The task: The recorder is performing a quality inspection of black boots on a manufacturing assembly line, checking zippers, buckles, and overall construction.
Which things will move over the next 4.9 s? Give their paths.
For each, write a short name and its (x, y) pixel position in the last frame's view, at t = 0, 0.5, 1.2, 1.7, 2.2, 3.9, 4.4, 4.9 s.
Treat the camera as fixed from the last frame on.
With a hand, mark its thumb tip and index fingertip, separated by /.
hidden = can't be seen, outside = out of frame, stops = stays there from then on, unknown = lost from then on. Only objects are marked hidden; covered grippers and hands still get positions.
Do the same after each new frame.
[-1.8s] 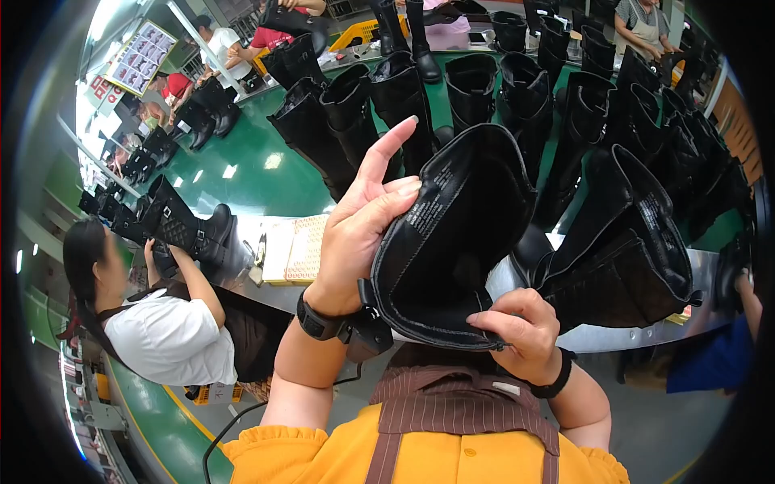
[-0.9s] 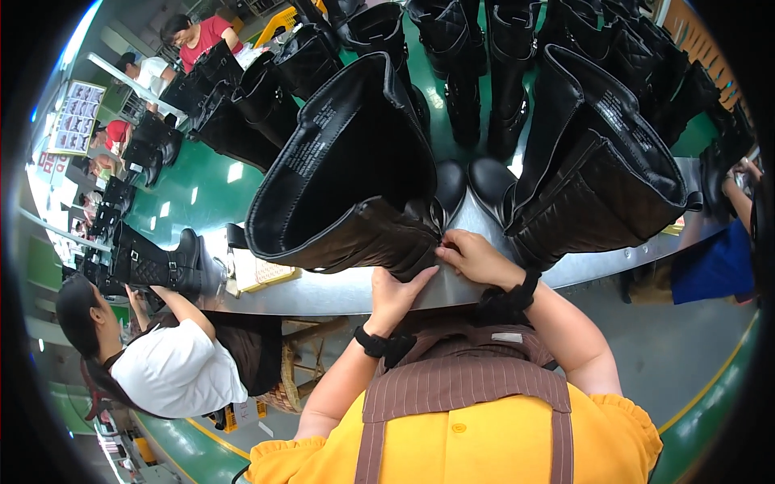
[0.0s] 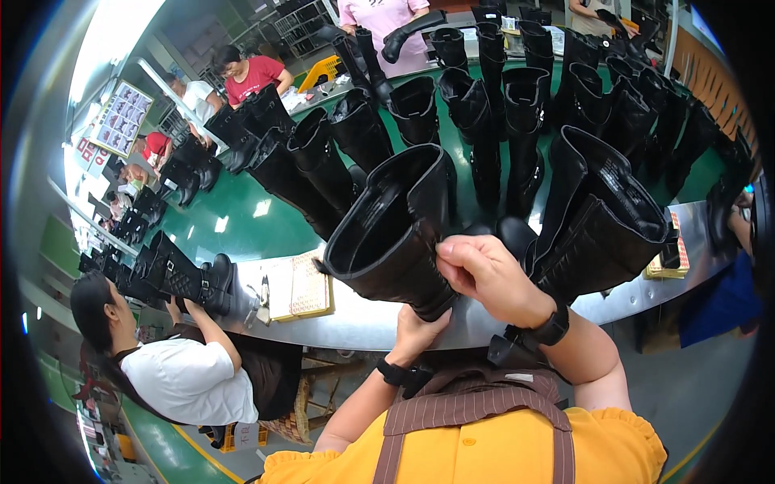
tall black quilted boot with buckles: (397, 236) (424, 205) (404, 231) (400, 246) (400, 246) (530, 305) (495, 194) (469, 177)
tall black quilted boot with buckles: (587, 224) (587, 224) (587, 224) (594, 243) (605, 238) (615, 344) (594, 181) (560, 167)
left hand: (453, 314)/(439, 289) (419, 251)/(442, 228) (451, 307)/(412, 280) (537, 302)/(526, 286) (543, 299)/(537, 316) (446, 263)/(457, 245) (443, 273)/(478, 260) (434, 277)/(465, 260)
right hand: (441, 247)/(445, 283) (445, 257)/(454, 285) (598, 281)/(631, 235) (631, 257)/(674, 223) (552, 316)/(558, 293) (527, 318)/(530, 286) (588, 276)/(559, 263) (597, 273)/(568, 262)

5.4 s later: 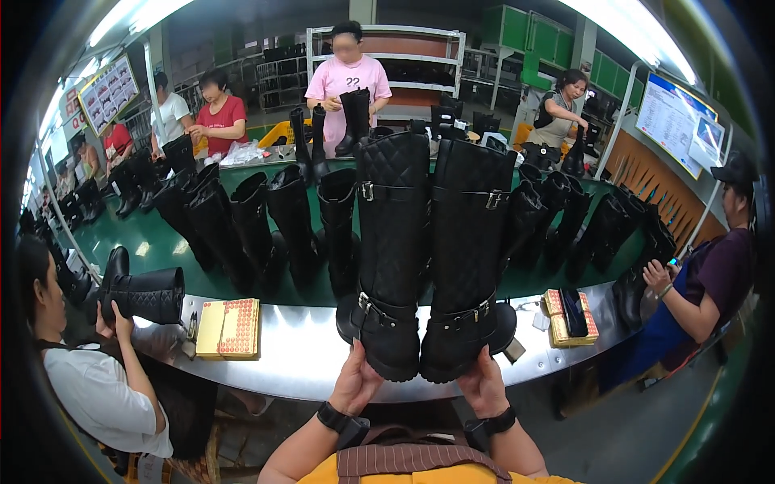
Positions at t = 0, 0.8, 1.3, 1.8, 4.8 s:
tall black quilted boot with buckles: (393, 270) (398, 291) (410, 297) (395, 290) (405, 74)
tall black quilted boot with buckles: (466, 257) (448, 296) (448, 296) (448, 296) (407, 164)
right hand: (487, 346)/(465, 335) (512, 319)/(524, 301) (438, 257)/(455, 263) (487, 258)/(490, 240) (465, 22)/(471, 12)

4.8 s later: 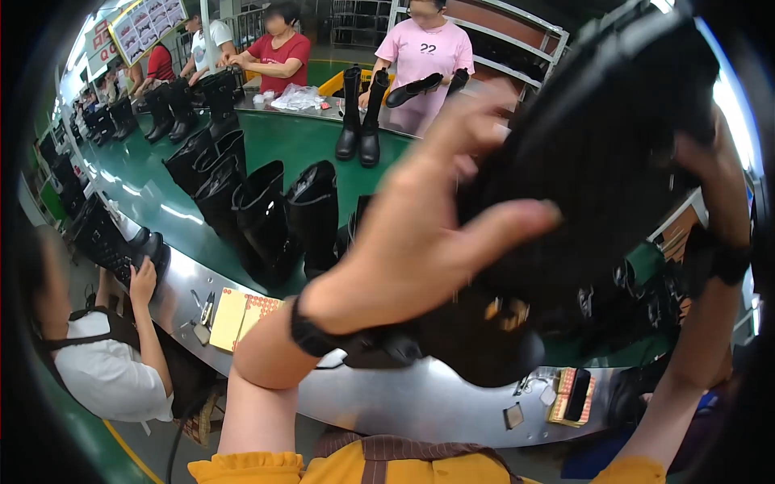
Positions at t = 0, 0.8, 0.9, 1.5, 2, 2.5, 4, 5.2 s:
tall black quilted boot with buckles: (569, 194) (459, 68) (458, 73) (453, 110) (430, 133) (433, 144) stops
tall black quilted boot with buckles: (509, 321) (436, 65) (439, 67) (437, 99) (413, 130) (407, 141) stops
tall black quilted boot with buckles: hidden (426, 169) (426, 169) (426, 169) (426, 169) (426, 169) (473, 194) (463, 175)
tall black quilted boot with buckles: hidden (468, 187) (468, 187) (468, 187) (468, 187) (468, 187) (520, 192) (492, 192)
left hand: (521, 237)/(493, 125) (353, 331)/(363, 334) (353, 326)/(363, 328) (359, 327)/(366, 321) (363, 331)/(366, 327) (363, 331)/(365, 332) (422, 192)/(432, 168) (462, 87)/(451, 84)
right hand: (668, 136)/(667, 103) (478, 31)/(491, 39) (485, 35)/(501, 42) (472, 68)/(490, 74) (433, 98)/(447, 99) (475, 191)/(471, 146) (508, 224)/(522, 216) (483, 159)/(501, 168)

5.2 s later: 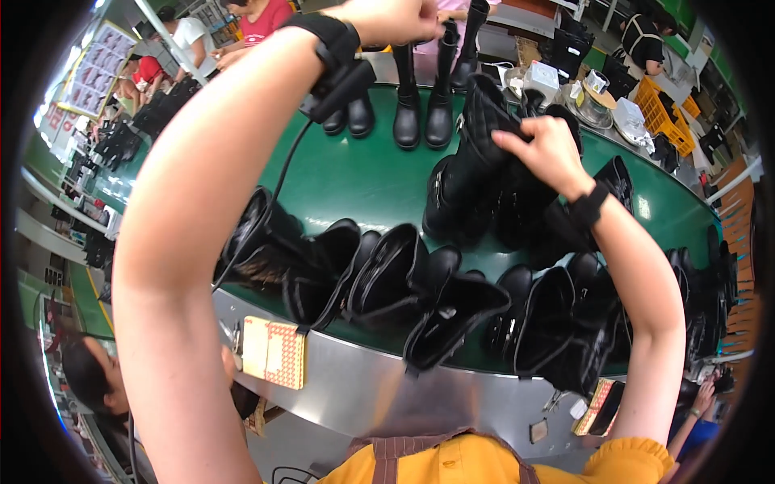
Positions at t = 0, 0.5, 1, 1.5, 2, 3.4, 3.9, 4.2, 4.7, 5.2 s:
tall black quilted boot with buckles: (470, 163) (494, 299) (494, 479) (441, 439) (452, 387) (367, 384) (353, 373) (458, 416) (486, 398) (420, 325)
tall black quilted boot with buckles: (515, 188) (536, 340) outside (462, 473) (564, 381) (534, 436) (549, 434) (542, 442) (591, 383) (518, 347)

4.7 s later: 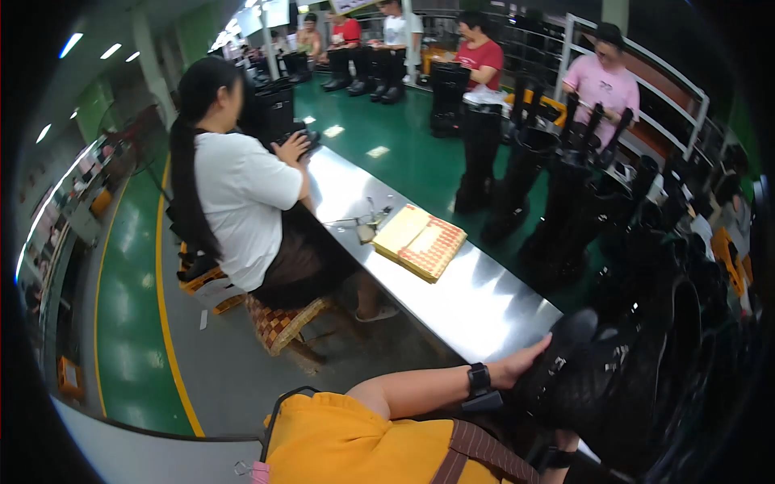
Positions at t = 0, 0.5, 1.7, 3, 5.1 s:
tall black quilted boot with buckles: (593, 375) (593, 274) (589, 272) (597, 373) (624, 349)
tall black quilted boot with buckles: (666, 387) (643, 316) (644, 322) (645, 391) (652, 295)
left hand: (551, 337)/(573, 353) (528, 326)/(551, 338) (523, 330)/(531, 320) (555, 350)/(572, 370) (613, 352)/(599, 242)
right hand: (585, 407)/(578, 391) (607, 407)/(596, 386) (602, 410)/(596, 390) (597, 415)/(620, 355) (654, 398)/(703, 349)

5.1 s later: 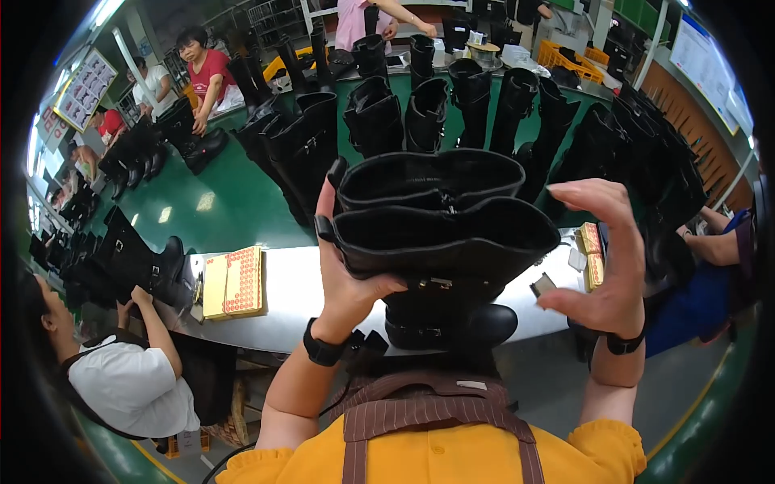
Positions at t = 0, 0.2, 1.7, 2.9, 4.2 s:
tall black quilted boot with buckles: (442, 266) (443, 275) (425, 296) (426, 270) (442, 280)
tall black quilted boot with buckles: (432, 181) (425, 199) (494, 266) (516, 295) (553, 259)
left hand: (412, 294)/(327, 178) (420, 301)/(327, 187) (404, 250)/(405, 192) (369, 265)/(373, 207) (383, 293)/(376, 260)
right hand: (530, 299)/(565, 198) (498, 292)/(494, 188) (470, 229)/(474, 201) (452, 225)/(473, 220) (541, 261)/(515, 242)

